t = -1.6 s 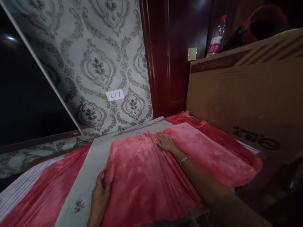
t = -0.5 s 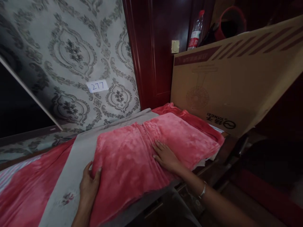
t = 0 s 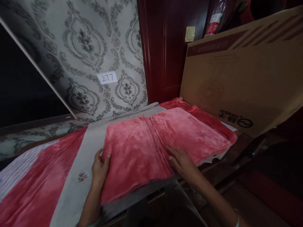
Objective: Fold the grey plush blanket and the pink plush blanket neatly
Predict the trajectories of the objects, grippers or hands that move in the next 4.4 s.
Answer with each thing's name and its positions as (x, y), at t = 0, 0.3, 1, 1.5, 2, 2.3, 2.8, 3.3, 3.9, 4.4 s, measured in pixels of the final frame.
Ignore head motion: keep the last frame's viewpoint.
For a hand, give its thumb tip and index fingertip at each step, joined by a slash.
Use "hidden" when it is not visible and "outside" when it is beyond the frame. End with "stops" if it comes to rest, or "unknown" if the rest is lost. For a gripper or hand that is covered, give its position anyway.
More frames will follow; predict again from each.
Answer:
right hand: (168, 157)/(164, 147) (161, 158)/(159, 146) (158, 160)/(162, 161) (164, 158)/(162, 157) (144, 149)/(147, 134) (145, 151)/(144, 139) (135, 126)/(138, 121) (136, 127)/(140, 123) (156, 139)/(155, 128) (156, 153)/(156, 142)

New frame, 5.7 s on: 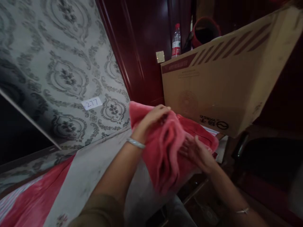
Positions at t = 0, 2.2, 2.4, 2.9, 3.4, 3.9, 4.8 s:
pink plush blanket: (166, 148) (174, 145) (167, 142) (120, 147) (124, 173) (123, 170) (126, 171)
right hand: (193, 135)/(178, 135) (200, 145)/(203, 141) (198, 139)/(200, 130) (151, 110)/(150, 103) (168, 173)/(160, 168) (154, 184)/(145, 168) (113, 142)/(115, 139)

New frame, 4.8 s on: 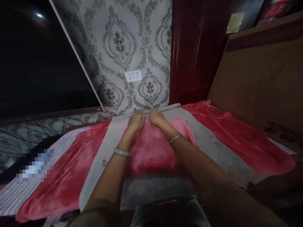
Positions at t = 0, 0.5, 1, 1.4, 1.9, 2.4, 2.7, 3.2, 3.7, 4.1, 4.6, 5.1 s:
left hand: (145, 118)/(144, 114) (152, 125)/(150, 123) (151, 125)/(149, 123) (137, 123)/(134, 125) (133, 123)/(132, 126) (133, 123)/(133, 126) (133, 123)/(133, 125) (133, 123)/(133, 125) (134, 123)/(133, 125) (134, 122)/(132, 124) (134, 123)/(133, 124) (130, 132)/(127, 128)
right hand: (150, 116)/(150, 114) (154, 124)/(154, 125) (165, 120)/(167, 124) (170, 119)/(171, 123) (173, 117)/(173, 118) unknown

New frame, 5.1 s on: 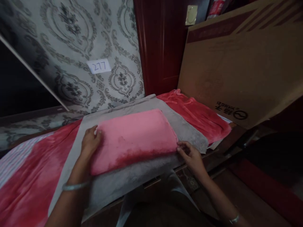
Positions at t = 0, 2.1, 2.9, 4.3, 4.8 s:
left hand: (102, 131)/(100, 128) (84, 166)/(86, 164) unknown

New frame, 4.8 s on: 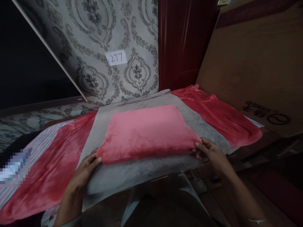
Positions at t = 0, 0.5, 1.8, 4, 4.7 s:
left hand: (105, 158)/(105, 154) (109, 162)/(108, 155) (124, 133)/(125, 129) (109, 145)/(110, 147) unknown
right hand: (192, 143)/(195, 147) (193, 144)/(193, 148) (197, 138)/(194, 137) (186, 129)/(186, 131) (192, 147)/(193, 146)

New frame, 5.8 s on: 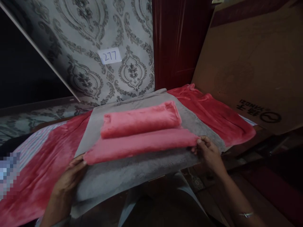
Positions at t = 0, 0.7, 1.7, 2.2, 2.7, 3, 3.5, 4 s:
pink plush blanket: (141, 131) (144, 135) (145, 136) (143, 136) (146, 134) (147, 133) (150, 137) (149, 138)
left hand: (91, 161)/(93, 156) (100, 165)/(100, 166) (122, 133)/(122, 124) (135, 125)/(133, 117) (125, 157)/(132, 139) (112, 163)/(118, 146) (105, 167)/(104, 155) (100, 167)/(103, 162)
right hand: (196, 139)/(196, 142) (191, 144)/(187, 141) (175, 150)/(172, 139) (175, 149)/(171, 138) (181, 153)/(177, 149) (191, 154)/(191, 146) (193, 149)/(191, 143) (189, 148)/(189, 149)

